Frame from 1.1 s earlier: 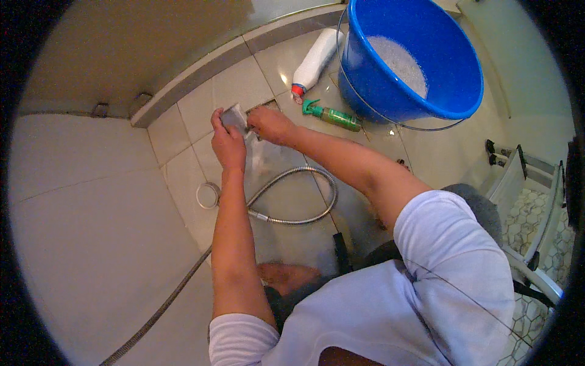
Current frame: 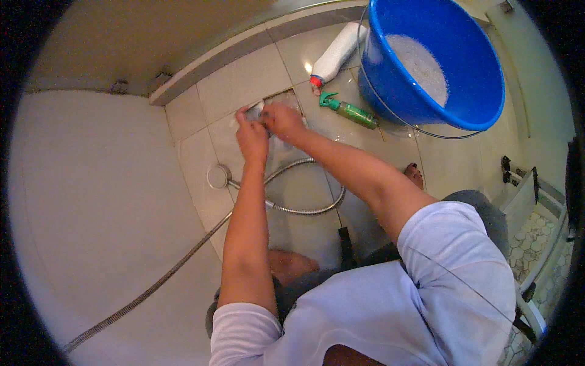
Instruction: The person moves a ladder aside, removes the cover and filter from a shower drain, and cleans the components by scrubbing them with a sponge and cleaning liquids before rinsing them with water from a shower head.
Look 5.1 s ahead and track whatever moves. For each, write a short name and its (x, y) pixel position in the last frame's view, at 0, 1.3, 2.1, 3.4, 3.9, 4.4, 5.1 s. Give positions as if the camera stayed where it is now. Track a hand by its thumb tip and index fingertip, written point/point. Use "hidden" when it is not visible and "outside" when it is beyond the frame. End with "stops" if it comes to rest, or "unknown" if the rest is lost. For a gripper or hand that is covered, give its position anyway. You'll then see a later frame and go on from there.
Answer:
square metal drain cover: (255, 114) (261, 121) (251, 123) (244, 129) (259, 135) (242, 121) (256, 128)
dark green scouring sponge: (268, 124) (275, 129) hidden (251, 142) (283, 122) (250, 136) (262, 118)
left hand: (254, 122)/(247, 108) (255, 126)/(250, 116) (240, 125)/(241, 121) (231, 127)/(234, 124) (245, 139)/(247, 136) (234, 117)/(258, 118) (247, 122)/(264, 121)
right hand: (266, 119)/(268, 115) (275, 124)/(278, 119) (254, 134)/(253, 129) (254, 139)/(253, 135) (289, 112)/(284, 116) (248, 134)/(254, 127) (265, 108)/(268, 103)

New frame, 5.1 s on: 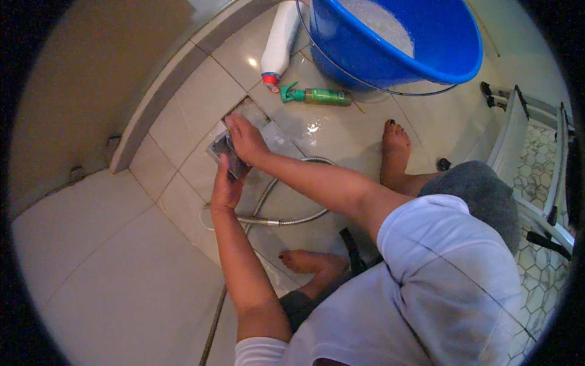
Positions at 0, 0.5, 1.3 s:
square metal drain cover: (228, 154) (213, 162) (217, 162)
dark green scouring sponge: (229, 139) (207, 161) (222, 153)
left hand: (216, 152)/(233, 142) (196, 165)/(219, 145) (197, 161)/(211, 142)
right hand: (228, 128)/(229, 120) (203, 150)/(205, 139) (210, 164)/(221, 134)

